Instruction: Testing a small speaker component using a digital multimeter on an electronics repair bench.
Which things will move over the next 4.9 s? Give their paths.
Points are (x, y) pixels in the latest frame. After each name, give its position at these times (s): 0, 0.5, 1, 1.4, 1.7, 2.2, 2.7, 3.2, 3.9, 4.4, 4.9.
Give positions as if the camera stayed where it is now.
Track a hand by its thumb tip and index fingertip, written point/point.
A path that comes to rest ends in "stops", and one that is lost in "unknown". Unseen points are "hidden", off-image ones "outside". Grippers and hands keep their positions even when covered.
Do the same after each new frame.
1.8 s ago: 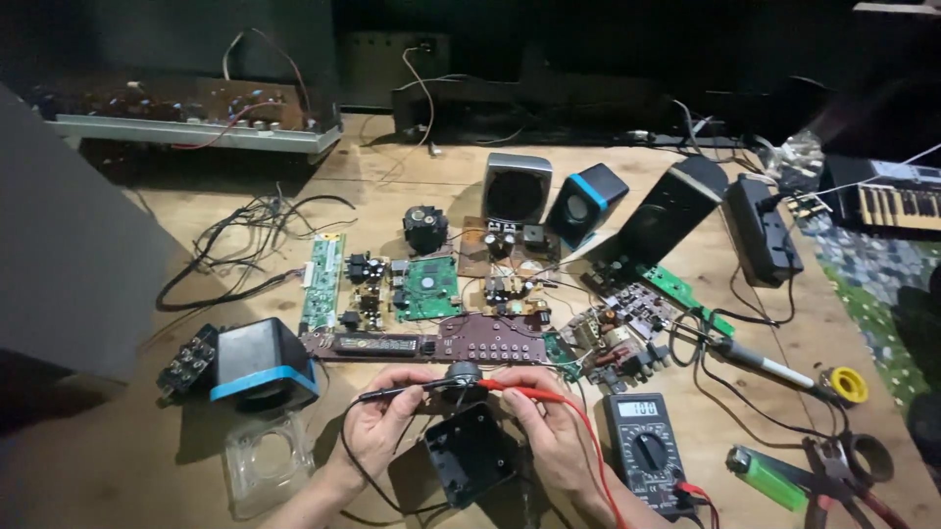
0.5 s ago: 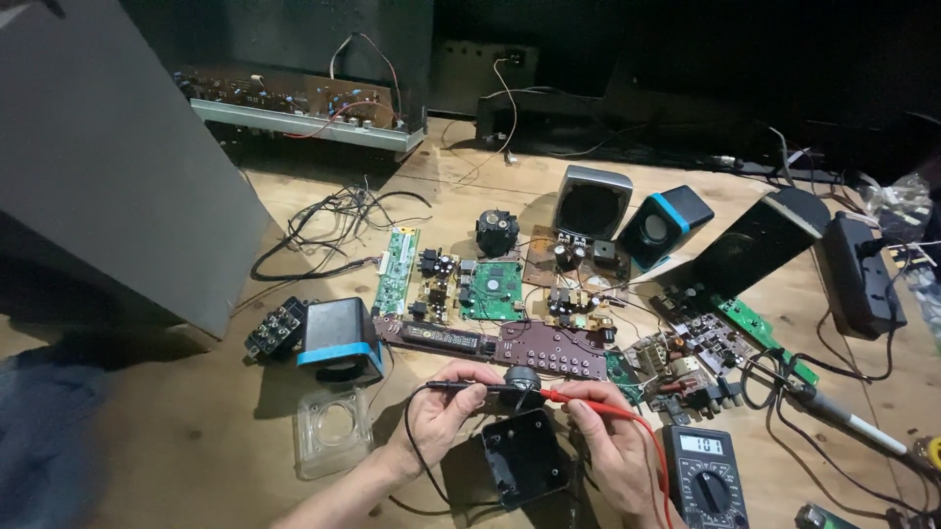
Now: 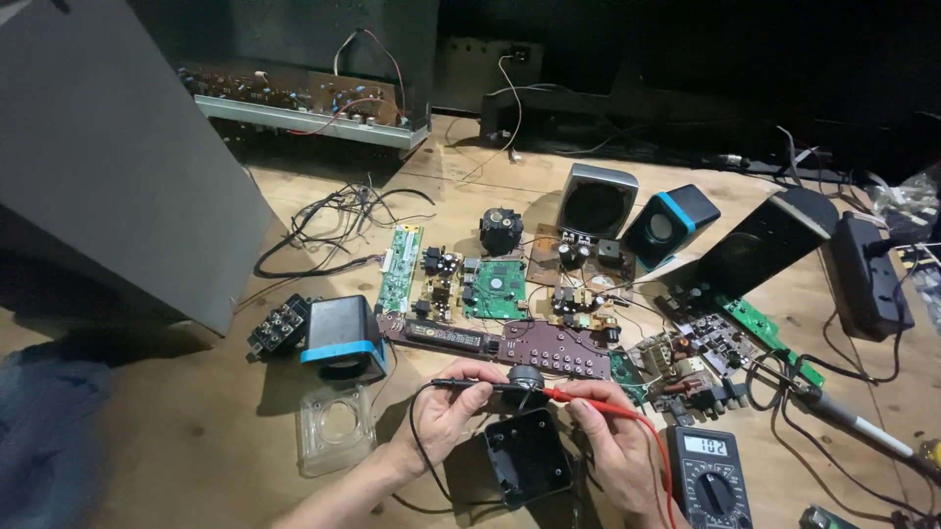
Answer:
red multimeter probe: (581, 401) (580, 402) (583, 401) (598, 401) (625, 447) (675, 512) outside (787, 519) (826, 494) (800, 476) (800, 476)
black multimeter probe: (466, 384) (465, 385) (464, 383) (460, 382) (515, 426) (607, 500) outside outside (839, 493) (814, 473) (814, 473)
clear-handled tester screwdriver: hidden hidden hidden hidden outside outside outside outside outside (563, 517) (616, 457)
left hand: (488, 385)/(500, 382) (485, 386)/(499, 382) (484, 384)/(497, 380) (480, 383)/(491, 383) (530, 486)/(540, 447) outside/(703, 512) outside (597, 433)/(602, 360) (514, 406)/(520, 378) (506, 390)/(513, 380) (514, 395)/(510, 389)
right hand: (580, 402)/(565, 391) (580, 402)/(566, 392) (583, 401)/(568, 389) (593, 401)/(580, 386) (610, 464)/(603, 440) (664, 506)/(617, 513) outside unknown

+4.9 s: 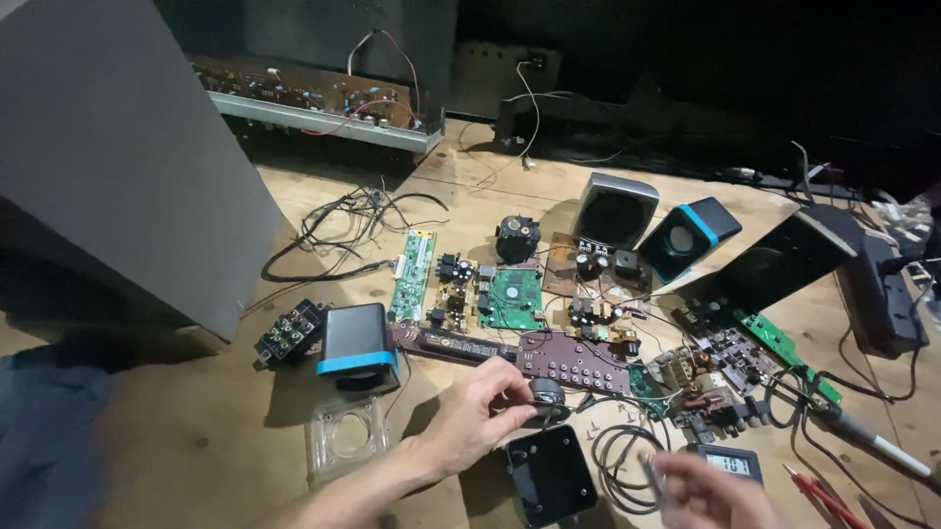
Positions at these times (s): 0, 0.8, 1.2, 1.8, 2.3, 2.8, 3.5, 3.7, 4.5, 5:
clear-handled tester screwdriver: (656, 482) (583, 362) (582, 375) (578, 380) (576, 376) (573, 379) stops
right hand: (669, 500)/(651, 455) (560, 397)/(564, 404) (554, 415)/(571, 430) (561, 415)/(576, 433) (563, 413)/(571, 428) (563, 414)/(572, 428) stops

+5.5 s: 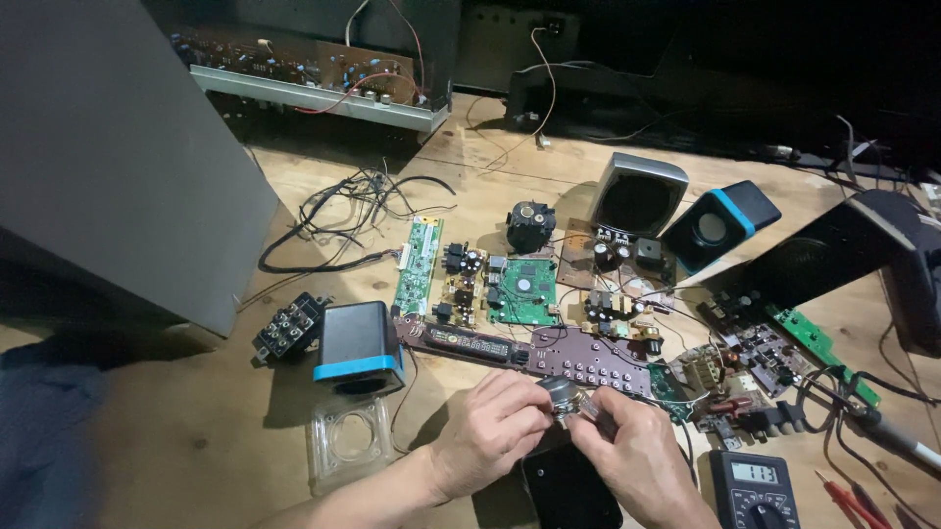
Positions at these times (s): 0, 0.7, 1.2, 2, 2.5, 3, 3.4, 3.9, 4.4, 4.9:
left hand: (548, 417)/(541, 422) (549, 418)/(542, 422) (546, 416)/(540, 425) (553, 420)/(542, 420) (553, 418)/(540, 420) (551, 416)/(539, 423) (551, 413)/(539, 422) (551, 416)/(540, 421) (553, 417)/(541, 422) (550, 413)/(546, 403)
right hand: (575, 418)/(595, 439) (571, 413)/(564, 408) (575, 421)/(570, 407) (577, 414)/(576, 412) (576, 416)/(575, 411) stops

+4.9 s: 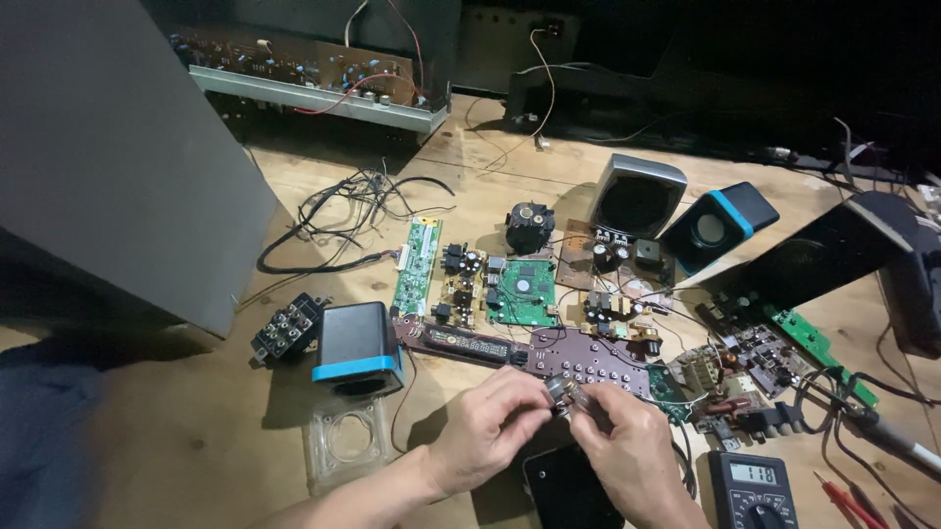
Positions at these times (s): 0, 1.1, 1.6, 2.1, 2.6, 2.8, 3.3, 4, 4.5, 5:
right hand: (579, 413)/(573, 405) (575, 403)/(564, 394) (574, 401)/(575, 408) (573, 403)/(584, 414) (572, 403)/(591, 417) (573, 404)/(589, 417) (573, 405)/(588, 417) (573, 406)/(584, 416) (572, 402)/(591, 418) (578, 402)/(576, 412)

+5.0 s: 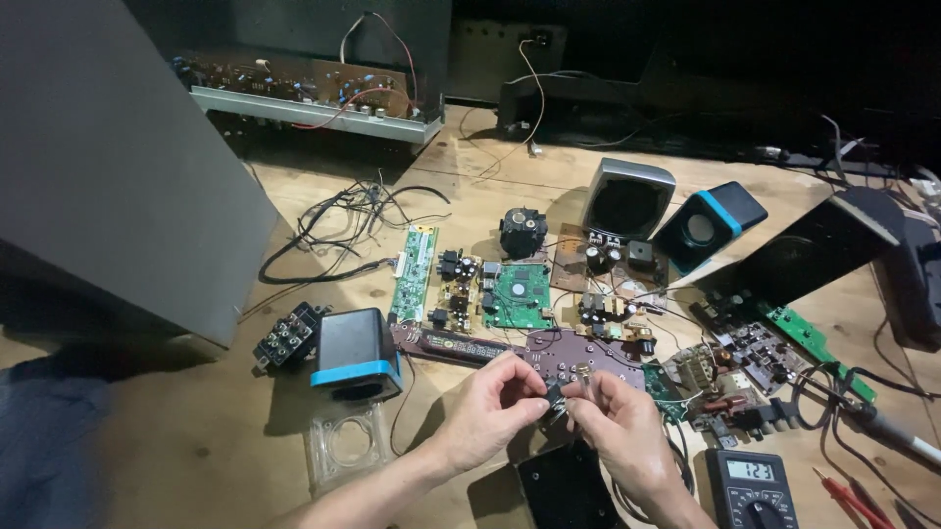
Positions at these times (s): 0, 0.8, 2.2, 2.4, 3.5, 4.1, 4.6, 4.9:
clear-handled tester screwdriver: (588, 388) (590, 386) (590, 383) (591, 383) (607, 383) (598, 387) (594, 407) (592, 406)
right hand: (574, 403)/(571, 412) (573, 402)/(561, 394) (568, 395)/(561, 377) (568, 396)/(563, 374) (585, 388)/(576, 378) (587, 403)/(577, 402) (578, 422)/(578, 419) (578, 419)/(579, 420)

